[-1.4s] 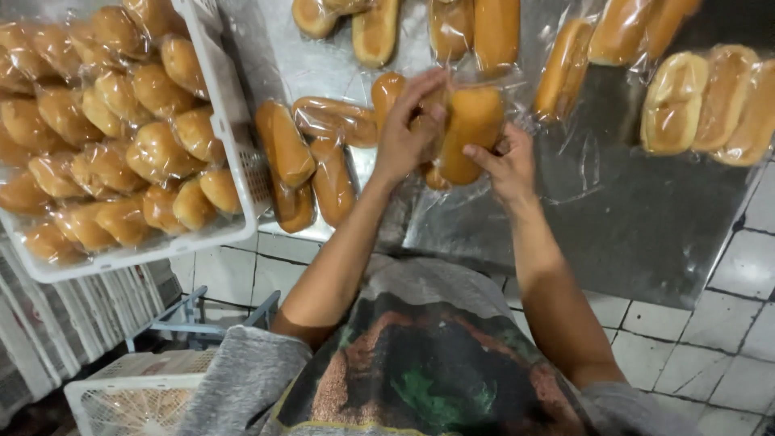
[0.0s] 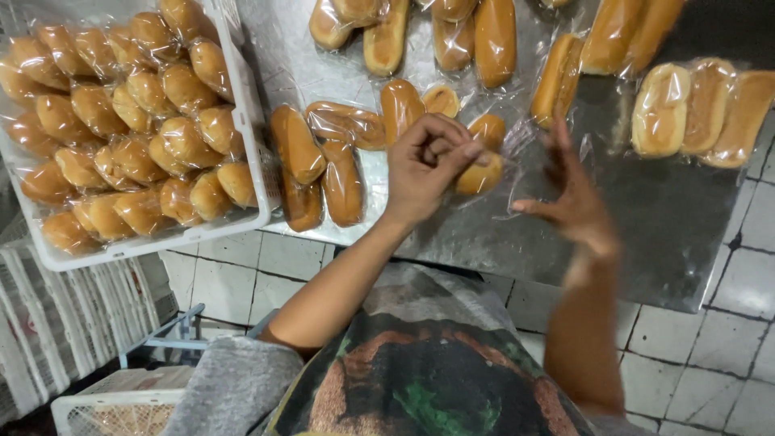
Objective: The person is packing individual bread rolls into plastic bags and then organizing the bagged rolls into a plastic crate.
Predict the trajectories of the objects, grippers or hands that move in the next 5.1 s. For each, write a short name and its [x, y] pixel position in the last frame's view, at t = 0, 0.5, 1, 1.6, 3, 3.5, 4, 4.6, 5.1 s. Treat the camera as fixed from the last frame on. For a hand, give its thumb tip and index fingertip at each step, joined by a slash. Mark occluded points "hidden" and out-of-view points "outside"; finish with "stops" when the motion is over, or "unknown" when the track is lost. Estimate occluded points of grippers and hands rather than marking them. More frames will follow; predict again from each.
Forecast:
bagged golden bread roll: [480, 173] [481, 158] [464, 146] [382, 229] stops
bagged golden bread roll: [454, 6] [454, 6] [454, 6] [454, 6] [449, 185] [446, 210] [447, 173] [421, 164] [449, 122]
left hand: [471, 140]/[460, 138] [456, 130]/[444, 130] [439, 170]/[438, 165] [348, 161]/[353, 154] [436, 127]/[444, 136] [458, 191]/[456, 183] [429, 118]/[429, 115] [390, 175]/[386, 176] [404, 177]/[402, 172]
right hand: [514, 210]/[558, 120] [521, 145]/[515, 147] [470, 180]/[472, 176] [444, 66]/[450, 63] [491, 187]/[476, 143] [481, 208]/[489, 204] [468, 194]/[483, 146] [429, 191]/[442, 181] [451, 161]/[472, 148]

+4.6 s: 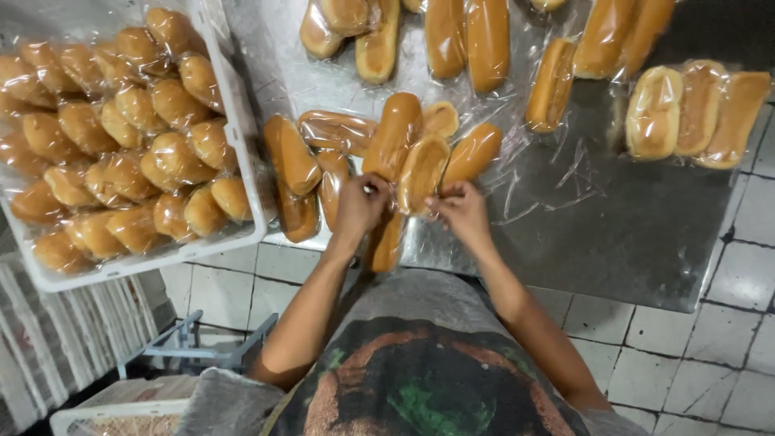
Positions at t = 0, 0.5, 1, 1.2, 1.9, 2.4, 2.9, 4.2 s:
bagged golden bread roll: [387, 240] [387, 240] [390, 199] [389, 198] [384, 192] [384, 192] hidden hidden
bagged golden bread roll: [423, 174] [451, 134] [435, 116] stops
bagged long bread roll: [551, 85] [551, 85] [568, 111] [536, 141] [455, 210] [444, 249] [456, 193] [376, 136]
left hand: [392, 186]/[388, 187] [406, 188]/[404, 183] [392, 230]/[393, 212] [427, 181]/[422, 172] [459, 174]/[459, 167] [467, 254]/[468, 237] [450, 170]/[437, 161] [393, 161]/[377, 144]
right hand: [430, 200]/[444, 191] [453, 173]/[474, 159] [553, 121]/[589, 109] [546, 166]/[546, 158] [514, 173]/[480, 176] [462, 248]/[473, 243] [522, 227]/[569, 142] [425, 171]/[427, 143]

